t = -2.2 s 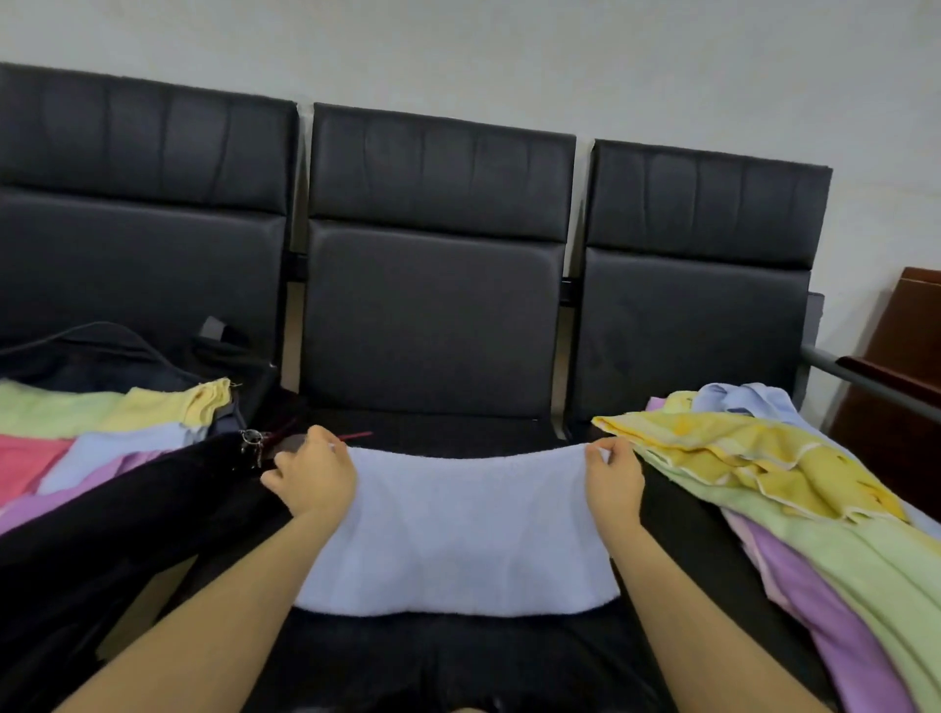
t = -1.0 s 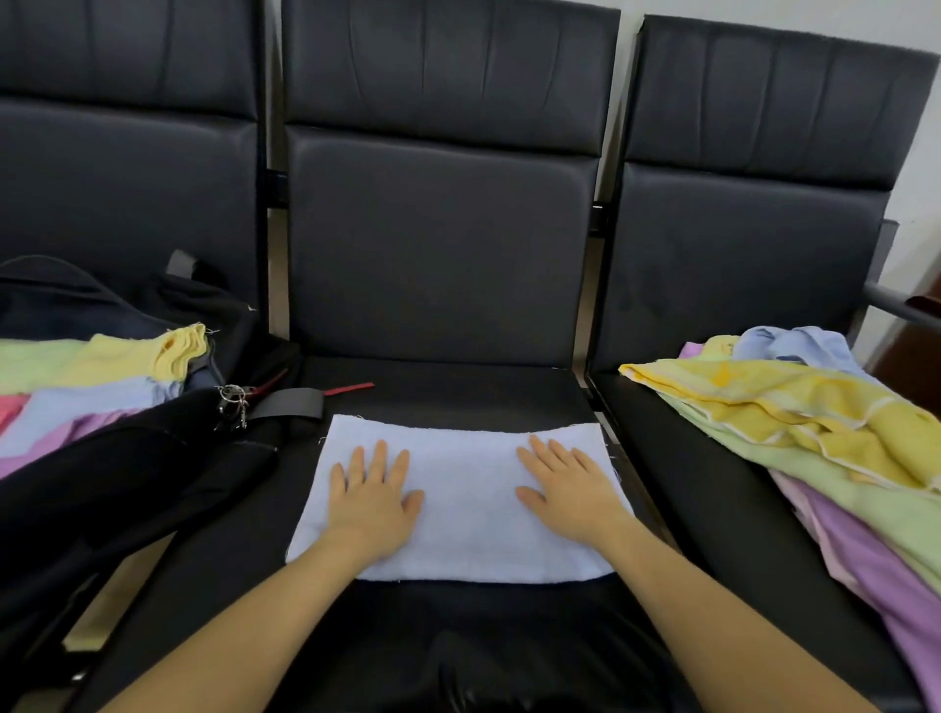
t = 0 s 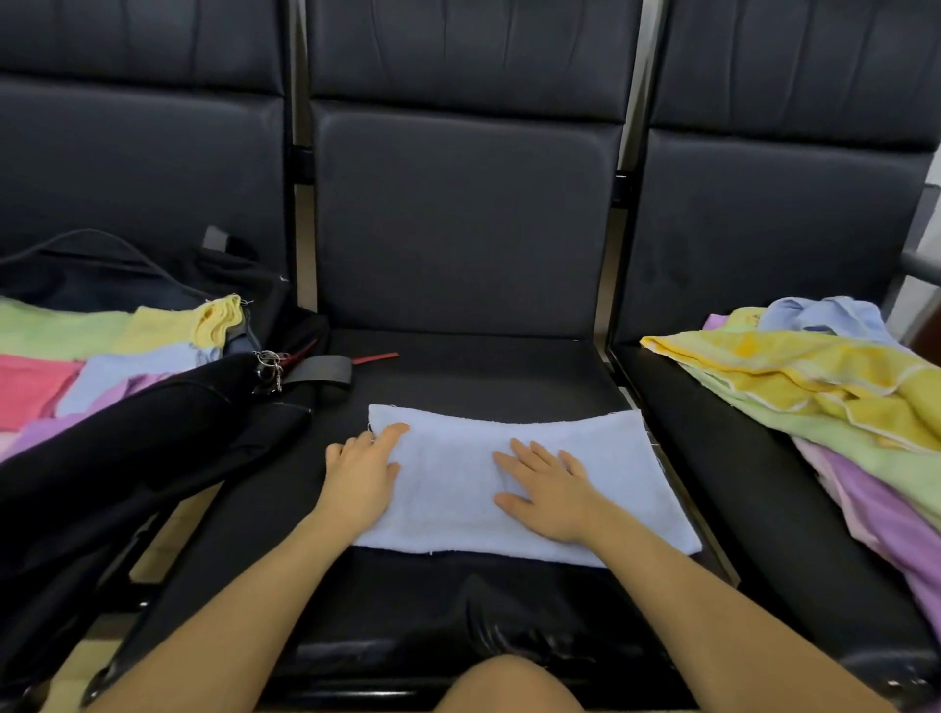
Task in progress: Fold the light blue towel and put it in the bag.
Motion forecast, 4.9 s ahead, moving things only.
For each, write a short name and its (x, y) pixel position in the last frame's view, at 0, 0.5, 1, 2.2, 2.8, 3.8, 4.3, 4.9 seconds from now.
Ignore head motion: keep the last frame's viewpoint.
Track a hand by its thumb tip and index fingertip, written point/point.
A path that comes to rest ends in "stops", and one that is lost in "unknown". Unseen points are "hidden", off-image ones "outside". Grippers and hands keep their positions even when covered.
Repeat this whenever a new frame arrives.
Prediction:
light blue towel: (493, 485) (436, 474) (524, 490) (505, 449) (504, 457) (507, 461) (501, 447) (498, 452)
left hand: (394, 454)/(402, 415) (412, 377)/(421, 345) (555, 430)/(558, 397) (524, 499)/(536, 483) (470, 513)/(472, 488) (452, 463)/(440, 430) (443, 419)/(431, 395) (441, 416)/(440, 391)
right hand: (499, 491)/(494, 450) (447, 459)/(446, 436) (593, 424)/(594, 407) (522, 426)/(515, 414) (549, 514)/(545, 500) (548, 510)/(555, 480) (556, 424)/(560, 405) (538, 421)/(558, 404)

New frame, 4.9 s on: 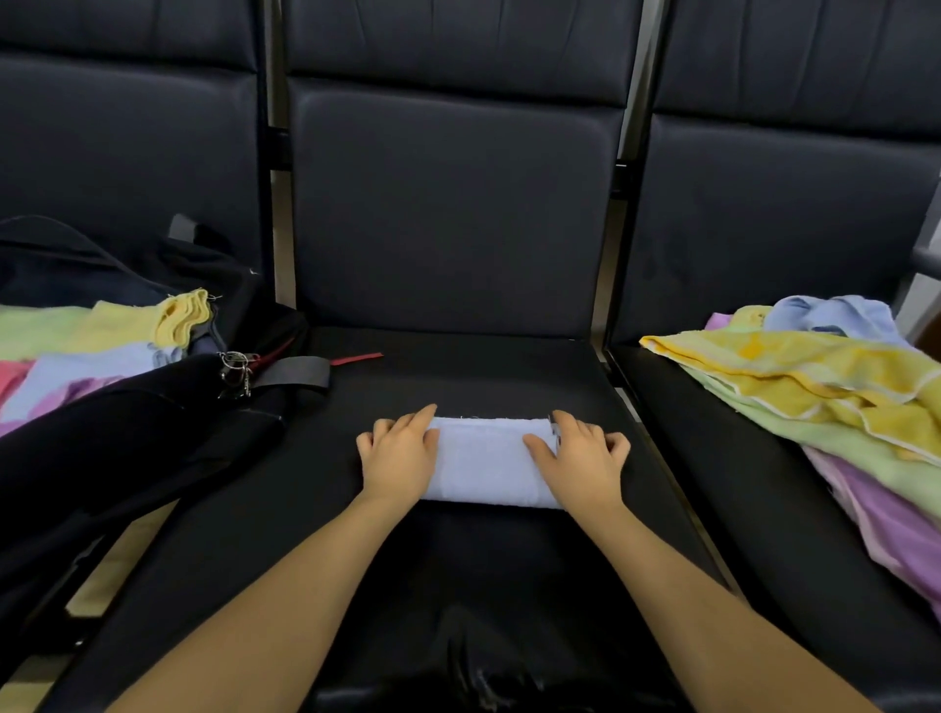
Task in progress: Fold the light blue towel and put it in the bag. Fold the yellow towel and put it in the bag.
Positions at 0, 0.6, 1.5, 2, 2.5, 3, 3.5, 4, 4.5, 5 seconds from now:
light blue towel: (488, 462) (472, 473) (276, 340) (104, 301) (136, 378) (147, 376) (132, 362) (115, 355) stops
left hand: (426, 422)/(427, 395) (423, 460)/(421, 426) (129, 295)/(128, 271) outside (25, 350)/(26, 339) (90, 360)/(90, 334) (39, 323)/(71, 308) (362, 344)/(369, 319) (724, 397)/(725, 380) (888, 437)/(887, 409)
right hand: (532, 429)/(553, 409) (513, 447)/(515, 423) (294, 276)/(285, 258) (79, 230)/(75, 219) (125, 323)/(141, 308) (115, 358)/(127, 327) (134, 325)/(146, 338) (441, 346)/(435, 331) (818, 442)/(813, 422) (937, 451)/outside

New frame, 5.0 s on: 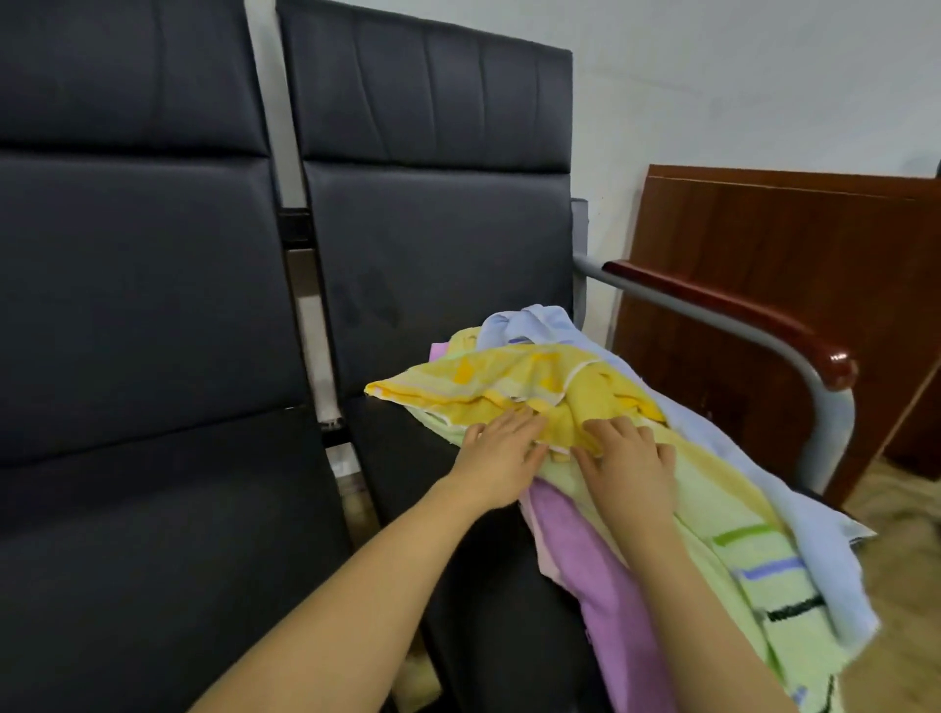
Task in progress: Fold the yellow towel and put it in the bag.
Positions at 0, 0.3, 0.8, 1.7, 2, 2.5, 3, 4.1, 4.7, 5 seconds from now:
yellow towel with white trim: (529, 394) (528, 396) (529, 386) (449, 486) (378, 517) (284, 583) (274, 591) (195, 604) (122, 615) (118, 618)
left hand: (544, 441)/(547, 412) (541, 445)/(543, 439) (565, 446)/(564, 415) (257, 469)/(270, 491) (47, 550)/(64, 579) outside outside outside outside outside
right hand: (579, 443)/(588, 428) (591, 429)/(593, 438) (574, 408)/(575, 416) (402, 483)/(406, 456) (295, 536)/(300, 498) (72, 645)/(103, 618) (222, 536)/(232, 520) outside (64, 597)/(61, 575) (34, 598)/(28, 608)

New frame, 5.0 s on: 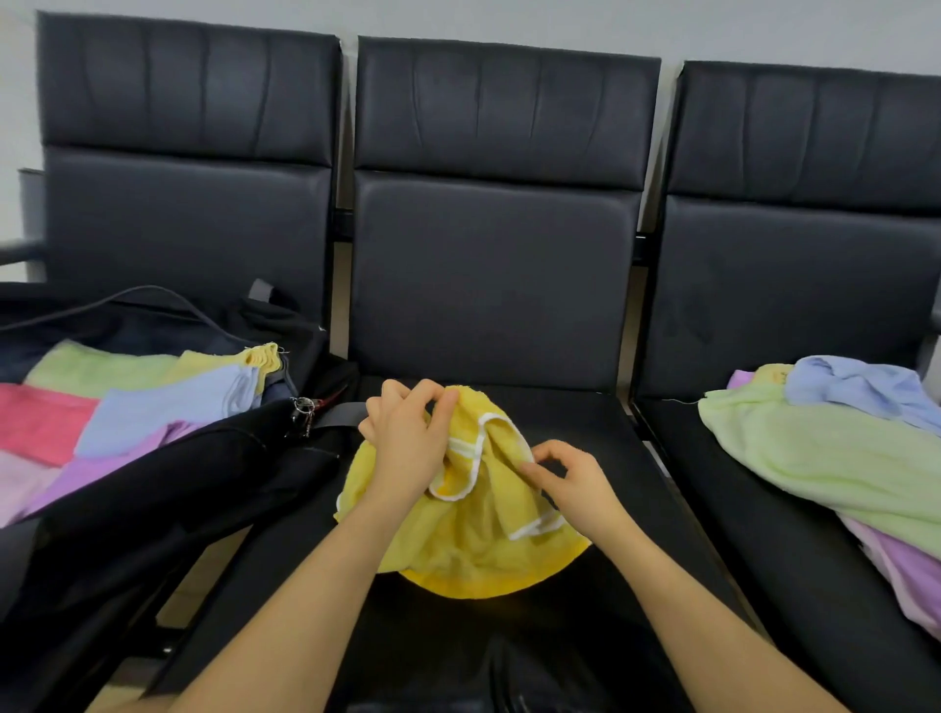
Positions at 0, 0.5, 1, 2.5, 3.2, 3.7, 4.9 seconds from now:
yellow towel with white trim: (463, 503) (510, 512) (493, 520) (537, 371) (529, 377) (540, 356) (539, 395)
left hand: (445, 386)/(444, 404) (430, 456)/(422, 457) (384, 481)/(372, 498) (383, 214)/(394, 187) (367, 220)/(388, 183) (368, 194)/(367, 117) (374, 163)/(362, 184)
right hand: (520, 460)/(519, 465) (593, 415)/(597, 413) (579, 450)/(575, 448) (743, 208)/(720, 202) (759, 230)/(740, 227) (784, 194)/(795, 148) (826, 231)/(806, 223)

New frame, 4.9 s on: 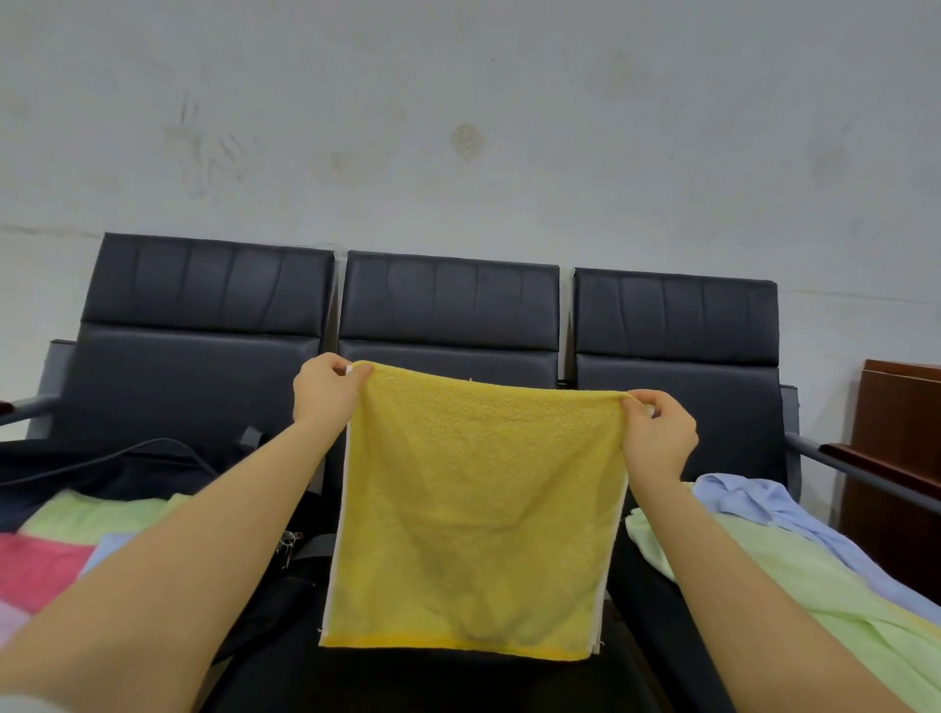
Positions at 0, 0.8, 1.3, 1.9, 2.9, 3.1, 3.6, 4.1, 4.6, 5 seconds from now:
yellow towel with white trim: (475, 515) (469, 534) (469, 428) (469, 612) (473, 629) (477, 629) (472, 634) (469, 633) (467, 628) (458, 629)
left hand: (364, 362)/(354, 373) (358, 405)/(364, 414) (358, 385)/(363, 387) (344, 539)/(344, 550) (380, 586)/(379, 557) (434, 593)/(422, 559) (438, 605)/(425, 565) (440, 618)/(440, 578) (418, 594)/(414, 559) (353, 673)/(358, 621)
right hand: (636, 401)/(624, 396) (602, 418)/(596, 416) (595, 398)/(591, 398) (591, 535)/(583, 537) (563, 553)/(561, 557) (544, 565)/(549, 552) (546, 577)/(546, 563) (514, 605)/(520, 570) (496, 601)/(496, 572) (483, 621)/(480, 594)

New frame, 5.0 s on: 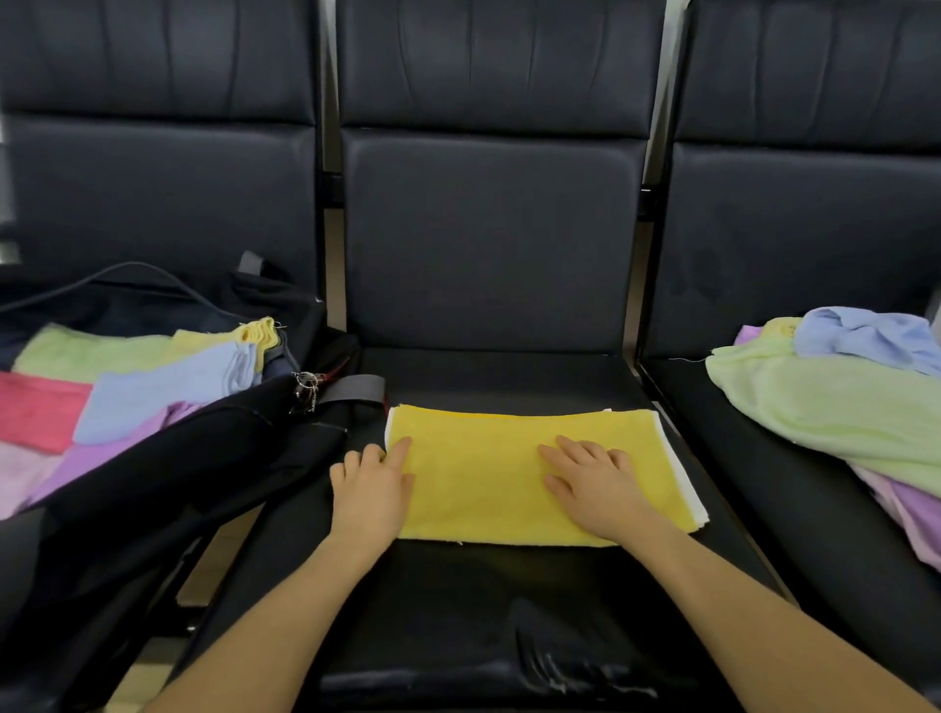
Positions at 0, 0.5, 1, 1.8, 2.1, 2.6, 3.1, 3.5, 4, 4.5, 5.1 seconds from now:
yellow towel with white trim: (515, 476) (478, 475) (519, 474) (520, 478) (531, 482) (516, 469) (515, 466) (511, 457) (519, 462) (530, 476) (519, 480)
left hand: (401, 515)/(401, 465) (404, 411)/(400, 359) (531, 405)/(519, 367) (511, 492)/(479, 441) (515, 504)/(506, 459) (508, 496)/(492, 447) (505, 525)/(495, 508) (506, 524)/(491, 486) (480, 484)/(470, 441) (480, 446)/(456, 409) (473, 434)/(455, 413)
right hand: (545, 470)/(538, 441) (465, 490)/(472, 451) (593, 440)/(582, 448) (577, 487)/(588, 490) (589, 497)/(591, 465) (548, 496)/(555, 447) (535, 539)/(525, 508) (539, 506)/(540, 520) (554, 526)/(559, 497) (572, 463)/(585, 461) (560, 453)/(583, 428)

